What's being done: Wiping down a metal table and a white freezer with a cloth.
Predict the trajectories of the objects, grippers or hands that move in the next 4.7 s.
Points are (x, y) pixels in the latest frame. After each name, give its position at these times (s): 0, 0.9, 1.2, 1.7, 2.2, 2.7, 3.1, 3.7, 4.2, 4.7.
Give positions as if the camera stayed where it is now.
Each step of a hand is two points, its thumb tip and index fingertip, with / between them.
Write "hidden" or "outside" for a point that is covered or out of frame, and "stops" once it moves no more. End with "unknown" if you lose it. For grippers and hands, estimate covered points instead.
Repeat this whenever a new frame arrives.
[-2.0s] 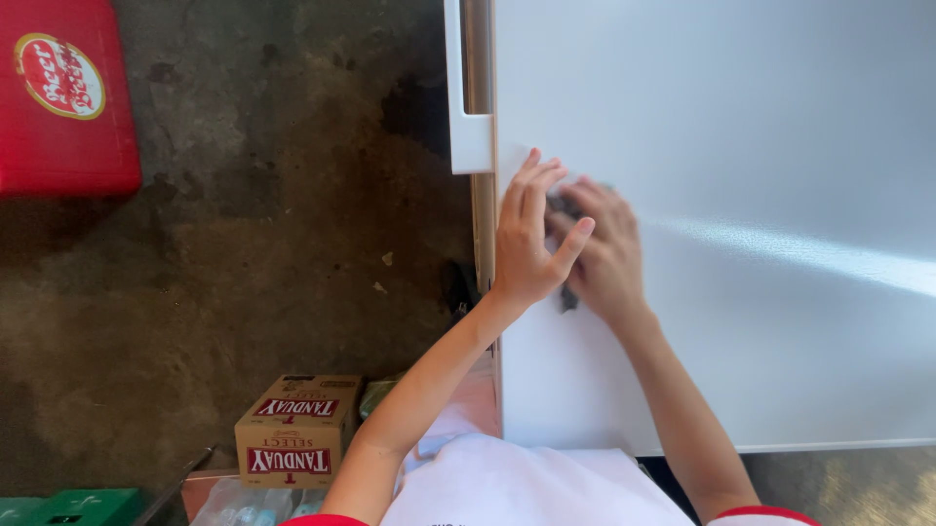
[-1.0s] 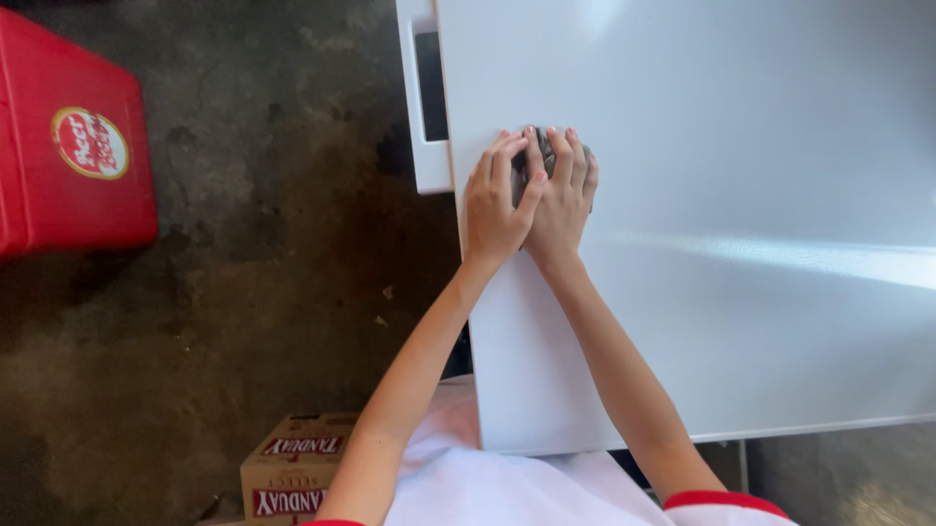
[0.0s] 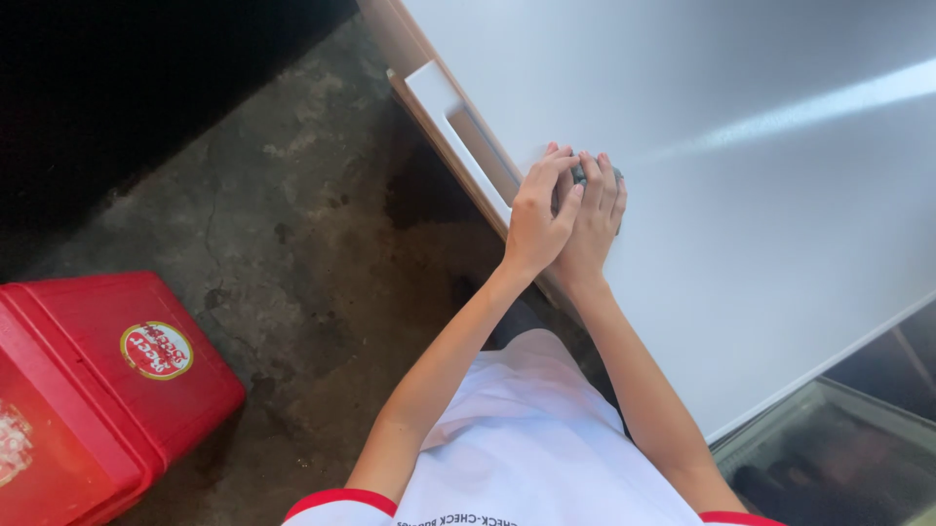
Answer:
dark gray cloth: (579, 181) outside outside outside outside outside outside outside outside outside
left hand: (575, 187)/(575, 158) outside outside outside outside outside outside outside outside outside
right hand: (550, 191)/(566, 158) outside outside outside outside outside outside outside outside outside

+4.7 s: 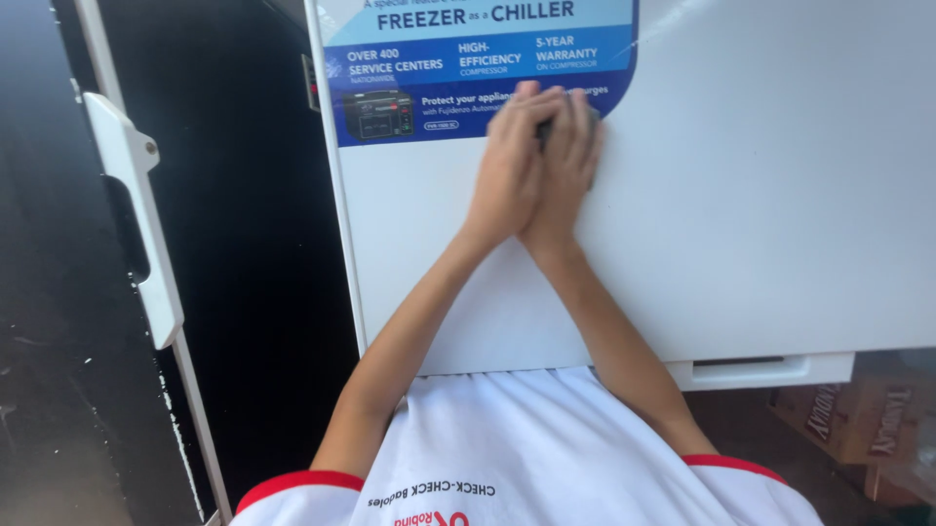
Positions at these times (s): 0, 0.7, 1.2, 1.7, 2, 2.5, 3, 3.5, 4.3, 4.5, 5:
dark gray cloth: (550, 129) (572, 222) (664, 135) (803, 82) (630, 159) (659, 37) (653, 216) (795, 167) (710, 165) (724, 225) (676, 160)
left hand: (531, 146)/(555, 103) (565, 220)/(555, 187) (614, 203)/(594, 162) (654, 144)/(641, 111) (639, 145)/(608, 94) (626, 144)/(592, 102) (651, 166)/(637, 134) (714, 228)/(700, 185) (726, 215)/(697, 166) (691, 198)/(681, 163) (629, 167)/(618, 129)
right hand: (526, 138)/(538, 96) (563, 238)/(571, 204) (648, 155)/(674, 118) (786, 91)/(810, 56) (598, 189)/(605, 148) (629, 51)/(651, 8) (626, 237)/(627, 219) (779, 170)/(822, 148) (671, 182)/(679, 162) (712, 234)/(713, 215) (655, 173)/(670, 137)

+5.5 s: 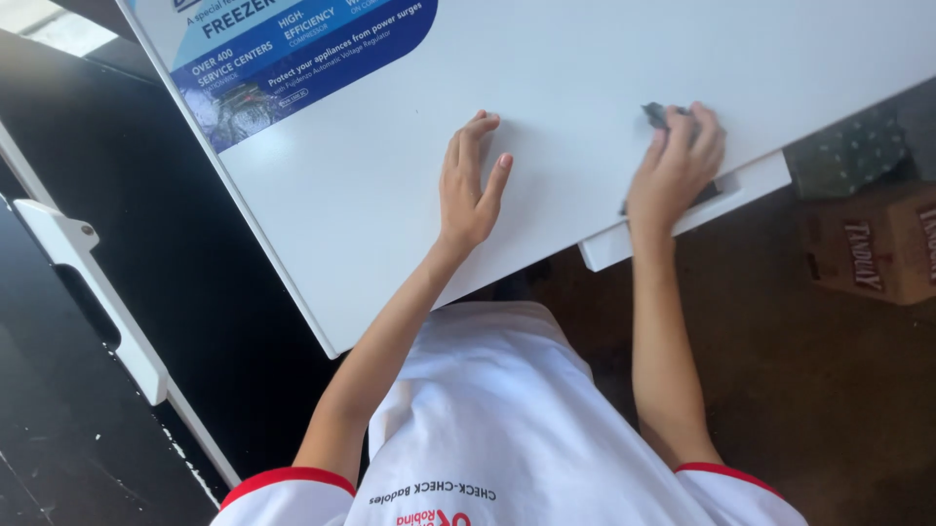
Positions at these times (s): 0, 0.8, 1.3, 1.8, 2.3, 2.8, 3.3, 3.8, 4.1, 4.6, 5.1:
dark gray cloth: (670, 129) (508, 182) (508, 87) (518, 81) (364, 201) (406, 119) (442, 149) (313, 125) (307, 112) (292, 91) outside
left hand: (507, 154)/(495, 120) (474, 223)/(464, 196) (462, 191)/(427, 176) (428, 189)/(380, 179) (354, 213)/(302, 200) (318, 226)/(281, 193) (346, 210)/(296, 164) (308, 142)/(291, 97) (290, 129)/(293, 85) (271, 106)/(274, 59) outside
right hand: (661, 130)/(665, 115) (504, 188)/(493, 171) (503, 97)/(495, 76) (517, 88)/(503, 74) (370, 229)/(344, 219) (394, 136)/(391, 96) (436, 179)/(422, 143) (294, 145)/(303, 111) (291, 124)/(306, 96) (274, 92)/(294, 61) outside

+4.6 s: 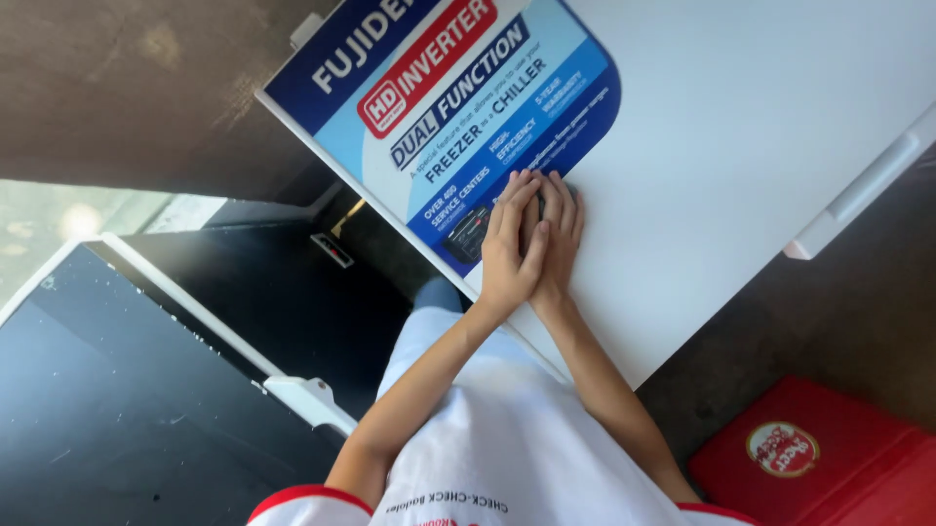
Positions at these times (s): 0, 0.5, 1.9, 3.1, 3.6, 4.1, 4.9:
dark gray cloth: (544, 205) (499, 93) (434, 178) (314, 81) (490, 188) (680, 286) (663, 257)
left hand: (541, 225)/(534, 185) (493, 113)/(491, 59) (448, 183)/(421, 160) (360, 132)/(289, 106) (512, 202)/(481, 175) (702, 305)/(684, 279) (682, 268)/(668, 240)
right hand: (510, 209)/(526, 177) (461, 99)/(497, 68) (417, 197)/(420, 169) (298, 130)/(283, 98) (469, 226)/(462, 193) (639, 307)/(649, 272) (624, 280)/(633, 245)

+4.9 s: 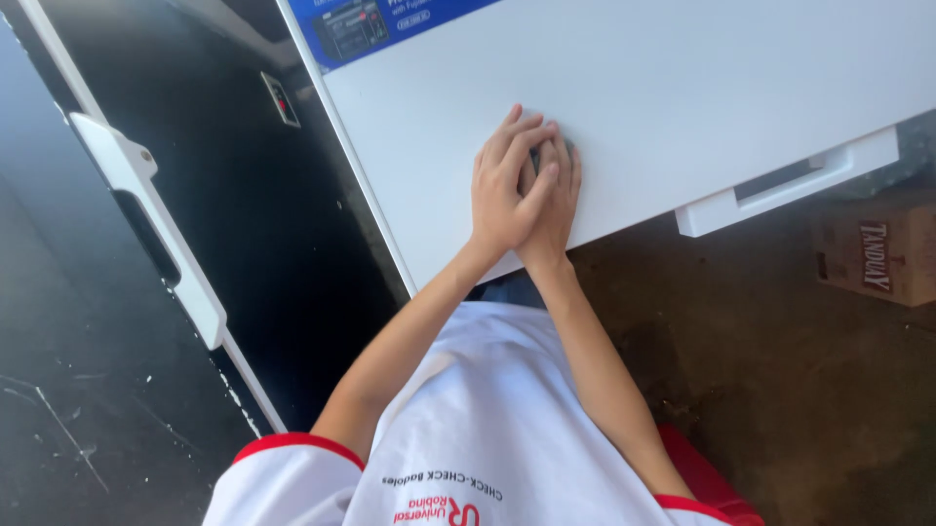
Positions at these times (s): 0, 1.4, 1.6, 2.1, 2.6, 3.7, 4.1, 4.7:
dark gray cloth: (544, 158) outside outside outside outside (738, 44) (875, 45) outside
left hand: (552, 168)/(550, 130) outside outside outside outside (765, 71)/(737, 10) (915, 63)/(891, 2) outside
right hand: (501, 178)/(524, 139) outside outside outside outside (699, 57)/(727, 20) (827, 55)/(859, 16) outside

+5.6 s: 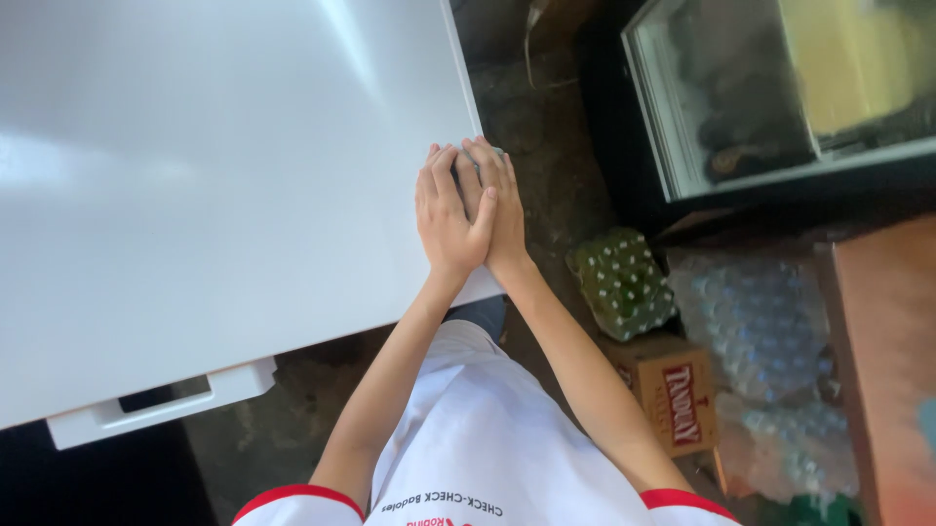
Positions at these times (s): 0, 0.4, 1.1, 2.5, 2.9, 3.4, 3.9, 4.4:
dark gray cloth: (471, 169) (478, 53) (419, 6) outside outside outside (85, 11) (256, 89)
left hand: (492, 188)/(453, 149) (511, 67)/(463, 38) (436, 20)/(389, 19) outside outside/(39, 16) outside (175, 35)/(158, 99) (265, 110)/(248, 158)
right hand: (452, 184)/(461, 151) (468, 85)/(467, 45) (406, 55)/(386, 25) outside (110, 28)/(68, 22) outside (112, 22)/(68, 15) (271, 90)/(252, 109)

